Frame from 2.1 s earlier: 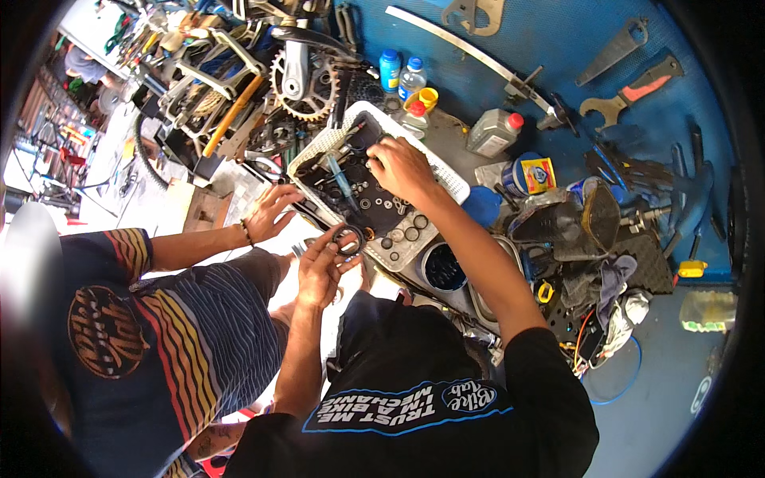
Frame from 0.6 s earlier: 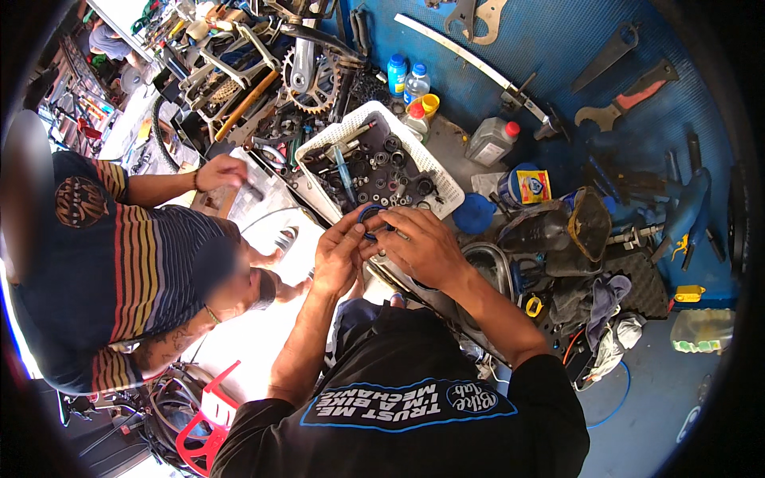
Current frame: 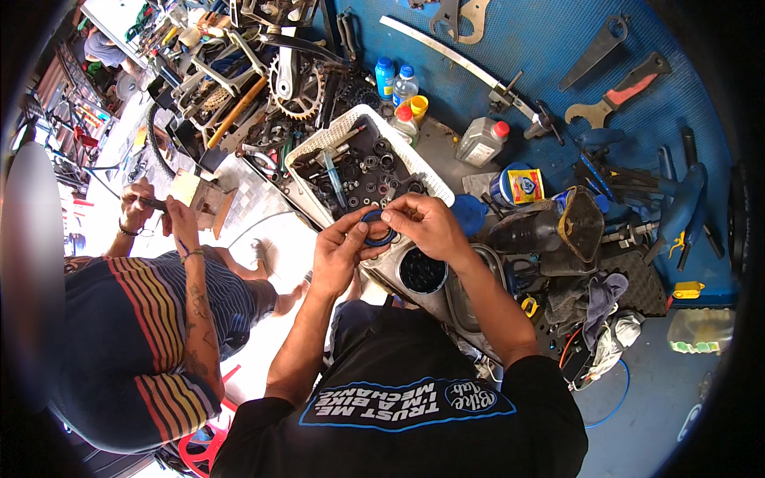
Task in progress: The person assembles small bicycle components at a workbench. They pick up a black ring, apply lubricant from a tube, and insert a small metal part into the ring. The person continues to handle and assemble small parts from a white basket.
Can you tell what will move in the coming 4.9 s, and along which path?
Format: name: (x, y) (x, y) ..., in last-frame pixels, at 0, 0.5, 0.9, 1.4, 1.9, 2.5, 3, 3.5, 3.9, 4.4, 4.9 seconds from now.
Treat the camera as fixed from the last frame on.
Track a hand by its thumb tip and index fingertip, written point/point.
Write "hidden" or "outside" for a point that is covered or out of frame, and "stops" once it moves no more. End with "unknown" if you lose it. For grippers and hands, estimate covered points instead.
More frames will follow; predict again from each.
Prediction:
blue-black bearing ring: (378, 227) (374, 227) (382, 212) (370, 210) (373, 213) (378, 228) (375, 234) (380, 238) (374, 203) (360, 195) (360, 204)
left hand: (362, 225)/(371, 209) (362, 218)/(372, 208) (366, 226)/(372, 223) (357, 221)/(361, 221) (360, 224)/(364, 223) (356, 233)/(377, 238) (356, 237)/(374, 246) (365, 237)/(368, 249) (359, 216)/(368, 221) (352, 210)/(354, 210) (344, 202)/(360, 215)
right hand: (385, 218)/(387, 217) (382, 216)/(385, 215) (393, 204)/(393, 205) (386, 215)/(386, 216) (383, 227)/(387, 231) (394, 233)/(393, 241) (394, 235)/(393, 232) (387, 227)/(397, 229) (371, 209)/(367, 189) (360, 186)/(350, 186) (374, 223)/(361, 185)

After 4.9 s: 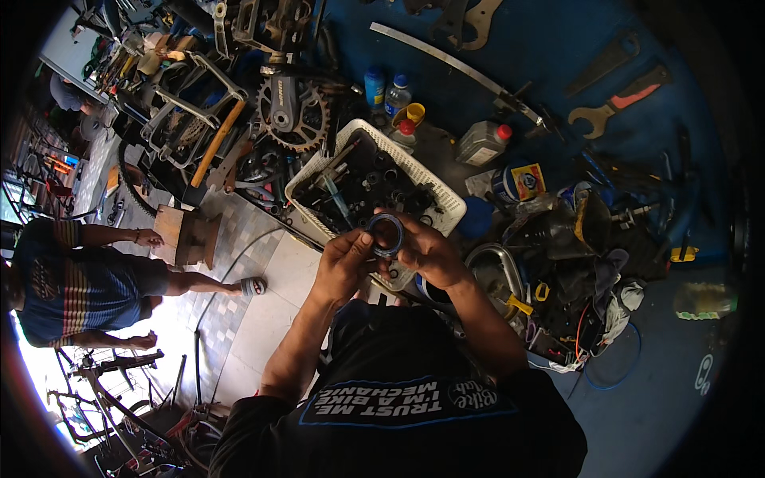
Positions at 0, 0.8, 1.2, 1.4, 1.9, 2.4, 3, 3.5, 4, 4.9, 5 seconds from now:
blue-black bearing ring: (384, 234) (446, 292) (464, 312) (467, 311) (512, 314) (524, 317) (512, 295) (496, 288) (479, 285) (406, 271) (395, 259)
small dark metal tool: hidden hidden hidden hidden hidden hidden (379, 201) (300, 273) hidden hidden hidden
left hand: (366, 234)/(383, 244) (443, 307)/(451, 299) (462, 316)/(466, 310) (463, 307)/(466, 304) (480, 197)/(472, 179) (474, 198)/(471, 189) (379, 219)/(383, 206) (274, 289)/(280, 257) (476, 299)/(485, 289) (403, 267)/(404, 264) (391, 265)/(392, 262)
right hand: (408, 256)/(380, 213) (460, 289)/(438, 280) (470, 322)/(459, 299) (462, 330)/(487, 297) (518, 326)/(521, 293) (528, 329)/(530, 302) (522, 308)/(518, 278) (509, 301)/(499, 269) (503, 284)/(473, 267) (419, 255)/(400, 265) (401, 269)/(390, 257)

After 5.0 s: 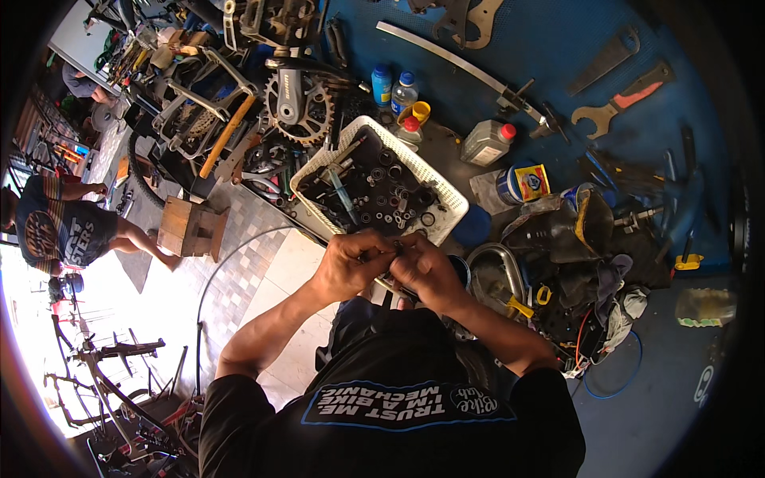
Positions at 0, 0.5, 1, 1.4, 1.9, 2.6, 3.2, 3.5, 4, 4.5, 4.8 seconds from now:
blue-black bearing ring: (394, 252) (360, 247) (352, 232) hidden hidden (369, 151) stops
light blue lubricant syringe: (342, 194) (342, 194) (342, 194) (342, 194) (342, 194) (342, 194) (342, 194) (342, 194) (344, 198) (372, 243) (380, 228)
left hand: (390, 258)/(390, 255) (356, 254)/(358, 253) (338, 241)/(344, 234) (312, 235)/(317, 229) (304, 250)/(305, 240) (340, 247)/(324, 249) (349, 253)/(341, 250) (356, 260)/(350, 254) (356, 266)/(351, 259) (352, 261)/(347, 252) (352, 262)/(347, 254)
right hand: (398, 261)/(389, 250) (358, 261)/(360, 241) (352, 232)/(347, 220) (367, 163)/(378, 152) (375, 160)/(375, 151) (377, 191)/(372, 183) (403, 172)/(404, 158) (370, 195)/(377, 185) (358, 216)/(367, 204) (400, 256)/(402, 242) (376, 194)/(375, 184)

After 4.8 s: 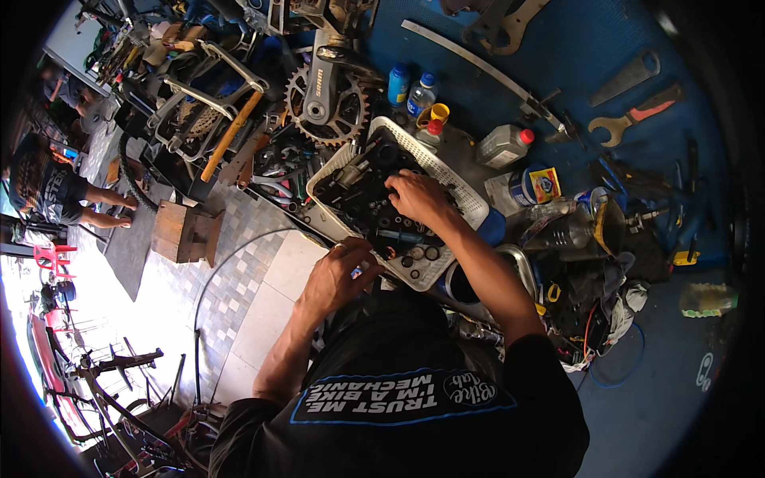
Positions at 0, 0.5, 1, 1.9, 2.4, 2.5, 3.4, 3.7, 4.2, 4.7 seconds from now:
left hand: (377, 269)/(370, 262) (363, 269)/(358, 262) (373, 258)/(376, 243) (382, 271)/(383, 258) (368, 273)/(367, 259) (368, 273)/(366, 259) (373, 260)/(370, 243) (381, 254)/(380, 219) (364, 260)/(369, 215) (372, 264)/(370, 220)
right hand: (392, 197)/(391, 187) (421, 185)/(419, 176) (446, 187)/(456, 189) (402, 197)/(395, 190) (384, 203)/(379, 178) (383, 203)/(381, 180) (426, 204)/(425, 188) (398, 255)/(401, 242) (396, 255)/(407, 242) (427, 231)/(429, 217)

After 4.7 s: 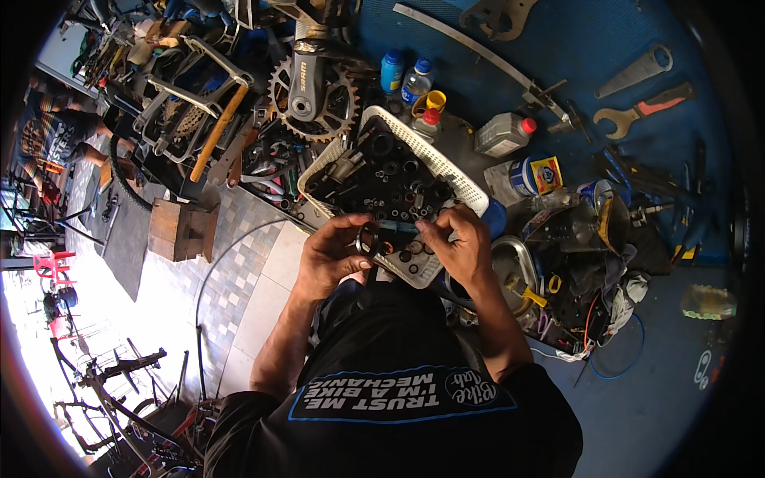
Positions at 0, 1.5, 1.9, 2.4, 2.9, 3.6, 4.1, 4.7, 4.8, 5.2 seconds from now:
thin black metal ring: (368, 240) (307, 219) (290, 221) (302, 221) (314, 221) (324, 217) (345, 211) (360, 215) stops
small metal insert: hidden hidden hidden hidden hidden (431, 175) (414, 185) (389, 204) (382, 209) (377, 213)
left hand: (368, 265)/(365, 218) (294, 226)/(304, 223) (281, 228)/(289, 225) (294, 226)/(296, 215) (306, 226)/(308, 214) (314, 223)/(320, 207) (330, 220)/(340, 200) (343, 226)/(351, 199) stops
right hand: (425, 227)/(427, 213) (422, 176)/(428, 171) (410, 178)/(413, 167) (398, 196)/(406, 184) (397, 197)/(402, 180) (428, 182)/(426, 167) (417, 199)/(413, 177) (394, 216)/(389, 195) (388, 219)/(383, 199) (383, 225)/(378, 202)

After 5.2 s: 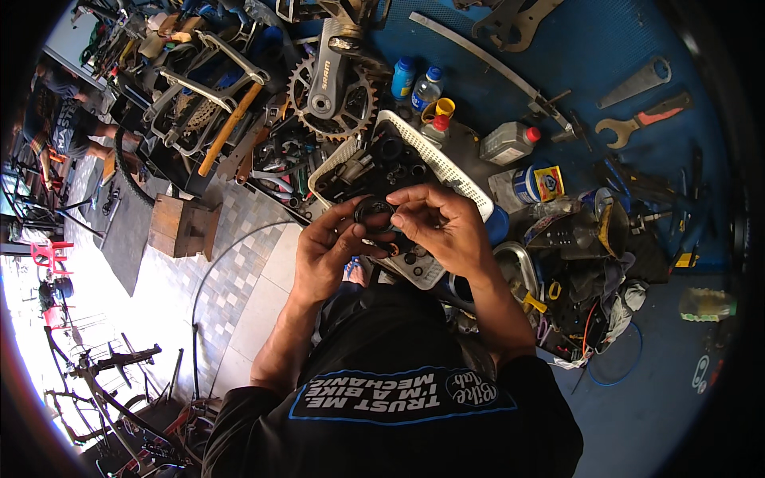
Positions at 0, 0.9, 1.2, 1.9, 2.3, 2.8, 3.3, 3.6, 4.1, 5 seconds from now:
thin black metal ring: (374, 215) (314, 210) (331, 215) (342, 212) (340, 212) (353, 208) (352, 213) (351, 213) (350, 216) (345, 215)
left hand: (357, 227)/(365, 198) (301, 220)/(307, 201) (319, 224)/(326, 204) (327, 221)/(335, 200) (324, 220)/(334, 202) (341, 221)/(347, 197) (340, 226)/(348, 202) (338, 226)/(346, 201) (338, 228)/(344, 200) (346, 234)/(341, 197)
right hand: (396, 222)/(392, 200) (424, 205)/(419, 200) (396, 208)/(390, 200) (396, 211)/(396, 202) (397, 198)/(401, 191) (376, 236)/(372, 224) (372, 222)/(369, 205) (369, 217)/(365, 210) stops

